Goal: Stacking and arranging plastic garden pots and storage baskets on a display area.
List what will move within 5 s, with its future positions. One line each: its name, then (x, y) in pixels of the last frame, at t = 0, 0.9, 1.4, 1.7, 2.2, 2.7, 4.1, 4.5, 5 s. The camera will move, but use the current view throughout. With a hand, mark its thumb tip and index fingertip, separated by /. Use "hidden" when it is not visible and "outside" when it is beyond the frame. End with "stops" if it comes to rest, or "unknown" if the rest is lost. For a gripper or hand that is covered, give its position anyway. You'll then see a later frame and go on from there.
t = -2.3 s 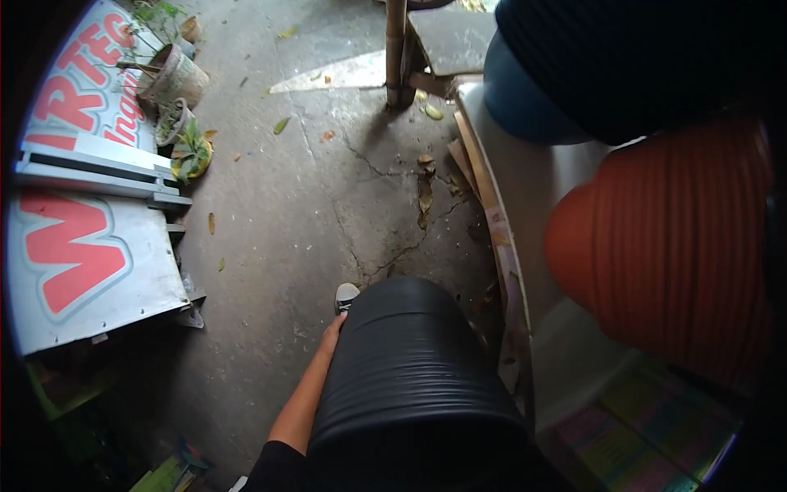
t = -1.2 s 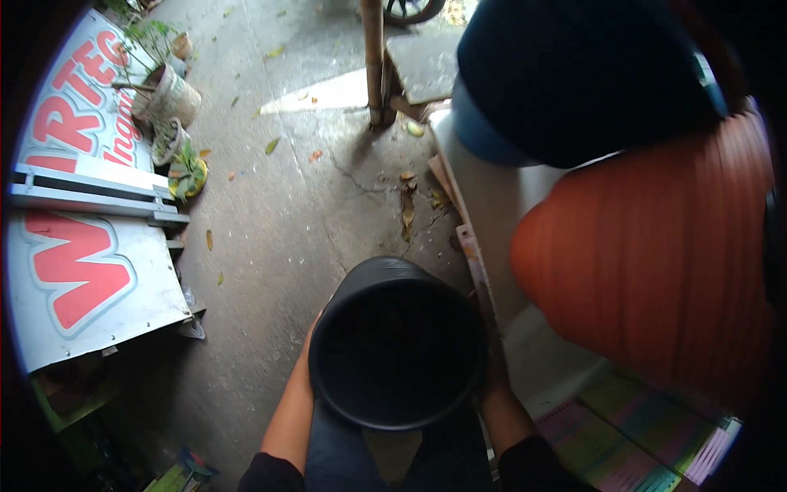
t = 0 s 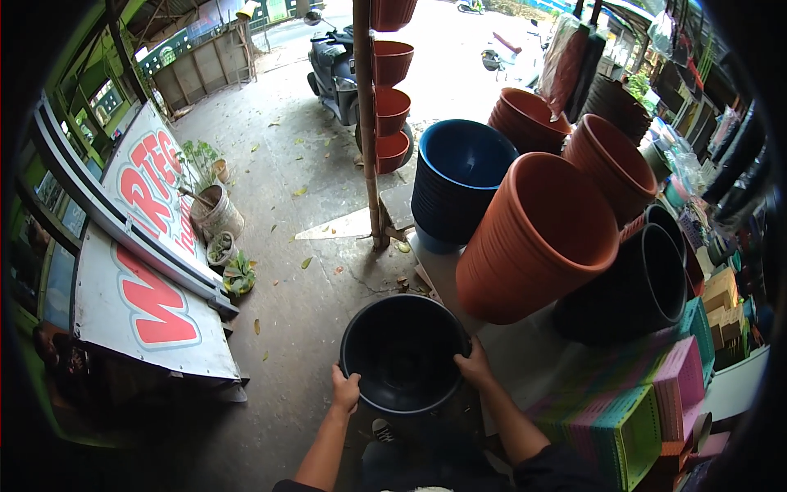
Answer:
black ribbed plastic pot: (403, 354) (390, 424) (393, 428) (383, 429) (377, 424) (392, 412) (386, 402) (382, 409) (377, 405)
left hand: (359, 375)/(348, 357) (316, 435)/(301, 395) (341, 461)/(309, 415) (348, 470)/(312, 424) (336, 454)/(311, 408) (338, 449)/(307, 408) (369, 438)/(360, 416) (361, 422)/(359, 412) (328, 408)/(335, 404)
right hand: (454, 356)/(463, 335) (467, 413)/(470, 384) (460, 419)/(464, 387) (438, 424)/(443, 394) (433, 425)/(441, 396) (458, 409)/(466, 378) (455, 359)/(448, 356) (428, 377)/(415, 381) (433, 387)/(423, 373)

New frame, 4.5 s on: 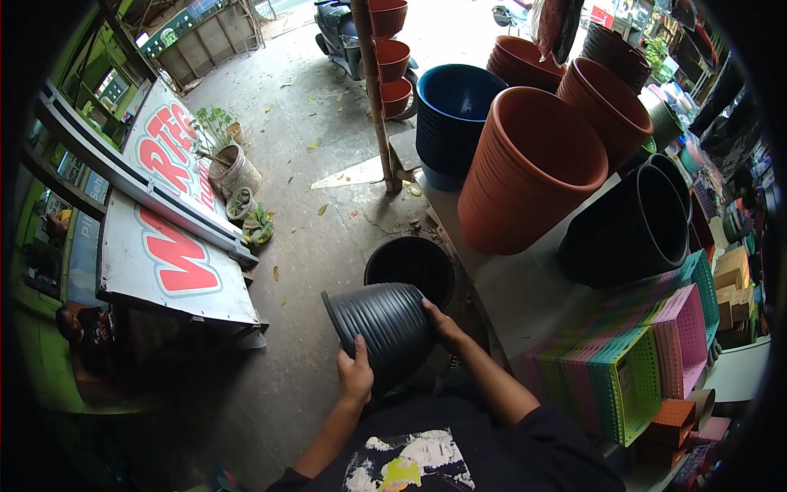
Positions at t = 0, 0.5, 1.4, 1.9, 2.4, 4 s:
left hand: (359, 337)/(360, 332) (329, 323)/(338, 324) (322, 331)/(335, 337) (331, 346)/(336, 353) (285, 356)/(310, 331) (328, 347)/(352, 336)
right hand: (425, 301)/(416, 310) (430, 310)/(424, 302) (425, 361)/(456, 296) (456, 318)/(442, 305) (440, 344)/(433, 310) (422, 305)/(428, 281)

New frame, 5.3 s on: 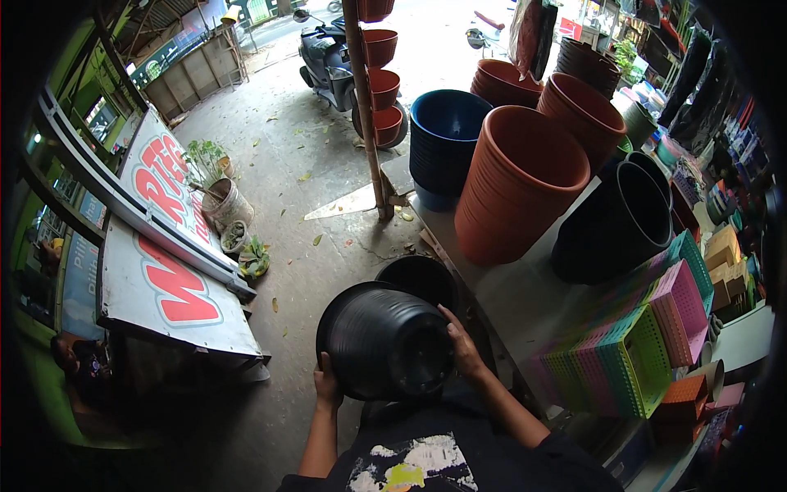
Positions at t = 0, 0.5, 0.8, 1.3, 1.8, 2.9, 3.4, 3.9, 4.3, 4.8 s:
black ribbed plastic pot: (386, 342) (406, 333) (442, 331) (518, 322) (538, 297) stops
left hand: (323, 354)/(341, 347) (406, 384)/(405, 372) (424, 386)/(427, 377) (465, 336)/(457, 324) (491, 304)/(489, 292) (498, 303)/(496, 289) (499, 302)/(496, 289) (477, 307)/(471, 294) (398, 323)/(388, 316) (391, 346)/(375, 341)
right hand: (451, 326)/(440, 308) (472, 321)/(462, 319) (481, 350)/(490, 334) (530, 362)/(545, 352) (532, 346)/(549, 342) (534, 346)/(551, 341) (535, 345)/(552, 342) (504, 349)/(508, 355) (456, 321)/(460, 317) (451, 317)/(463, 304)

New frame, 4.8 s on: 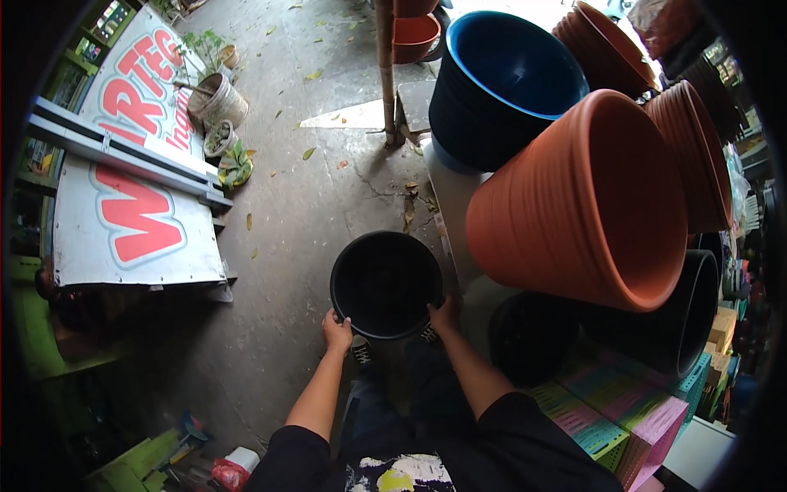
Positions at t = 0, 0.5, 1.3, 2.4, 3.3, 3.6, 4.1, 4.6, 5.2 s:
black ribbed plastic pot: (386, 284) (390, 285) (367, 337) (338, 393) (320, 403) (315, 401) (303, 387) (317, 354) (338, 366)
left hand: (349, 320)/(333, 308) (353, 321)/(336, 310) (315, 370)/(307, 349) (271, 435)/(268, 418) (232, 392)/(240, 381) (228, 392)/(236, 379) (226, 404)/(231, 392) (253, 412)/(233, 393) (284, 391)/(292, 380)
right hand: (426, 307)/(446, 292) (433, 305)/(451, 290) (441, 339)/(454, 316) (413, 380)/(424, 362) (397, 420)/(401, 397) (393, 419)/(399, 393) (377, 397)/(383, 375) (378, 387)/(386, 368) (413, 357)/(423, 342)

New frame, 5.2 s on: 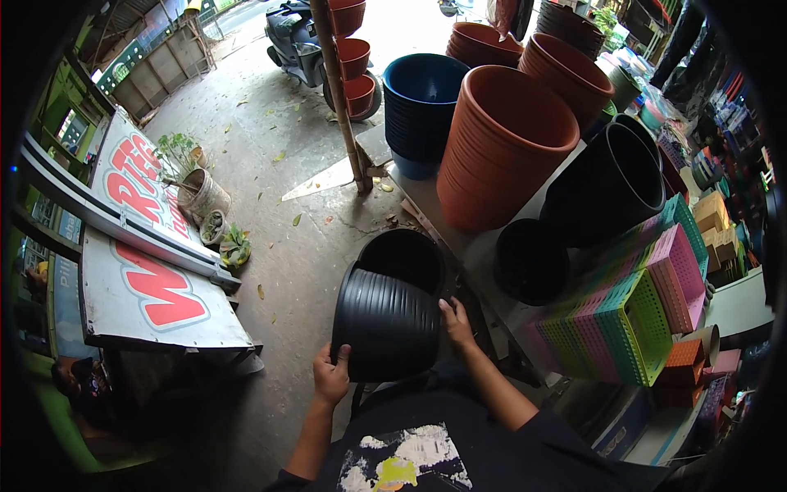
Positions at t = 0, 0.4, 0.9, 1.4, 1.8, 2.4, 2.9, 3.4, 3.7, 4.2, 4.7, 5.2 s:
black ribbed plastic pot: (386, 325) (386, 326) (368, 327) (361, 331) (370, 331) (366, 333) (357, 345) (347, 348) (350, 345) (362, 341) (389, 333) (456, 301)
left hand: (349, 346)/(352, 343) (350, 349)/(352, 345) (326, 342)/(334, 336) (307, 347)/(328, 338) (311, 357)/(330, 347) (329, 367)/(343, 355) (324, 352)/(340, 340) (298, 361)/(318, 349) (290, 359)/(313, 348) (297, 355)/(316, 352) (361, 355)/(353, 351) (449, 369)/(446, 351)
right hand: (442, 302)/(445, 297) (444, 310)/(423, 307) (435, 308)/(429, 308) (435, 322)/(428, 338) (426, 339)/(420, 346) (433, 322)/(421, 323) (422, 325)/(415, 317) (408, 333)/(410, 316) (409, 332)/(404, 319) (419, 321)/(413, 313) (446, 308)/(439, 306) (495, 322)/(507, 299)

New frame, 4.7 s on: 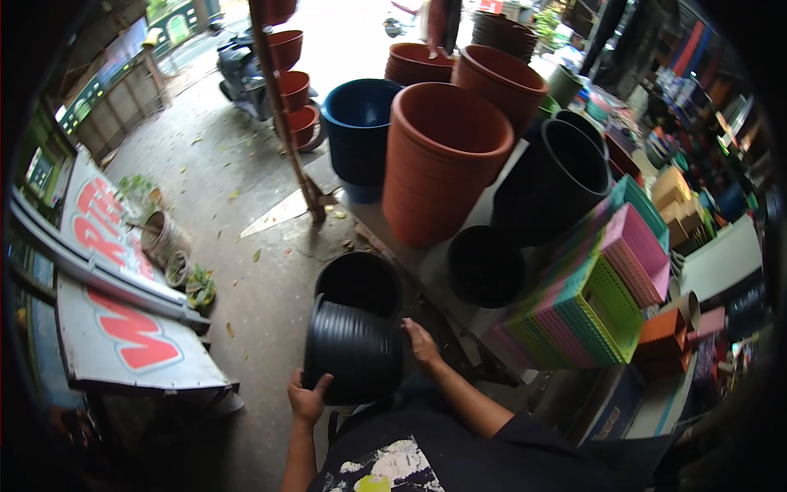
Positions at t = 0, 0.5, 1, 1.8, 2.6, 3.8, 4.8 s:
black ribbed plastic pot: (353, 352) (418, 311) (497, 266) (490, 261) (488, 265) stops
left hand: (328, 376)/(321, 373) (415, 379)/(409, 362) (433, 284)/(418, 255) (438, 265)/(432, 244) (440, 268)/(437, 247) (346, 355)/(332, 350) (332, 325)/(325, 324)
right hand: (406, 321)/(400, 321) (455, 328)/(465, 305) (514, 312)/(540, 296) (501, 304)/(521, 294) (496, 305)/(516, 297) (405, 314)/(412, 302) (402, 306)/(418, 292)

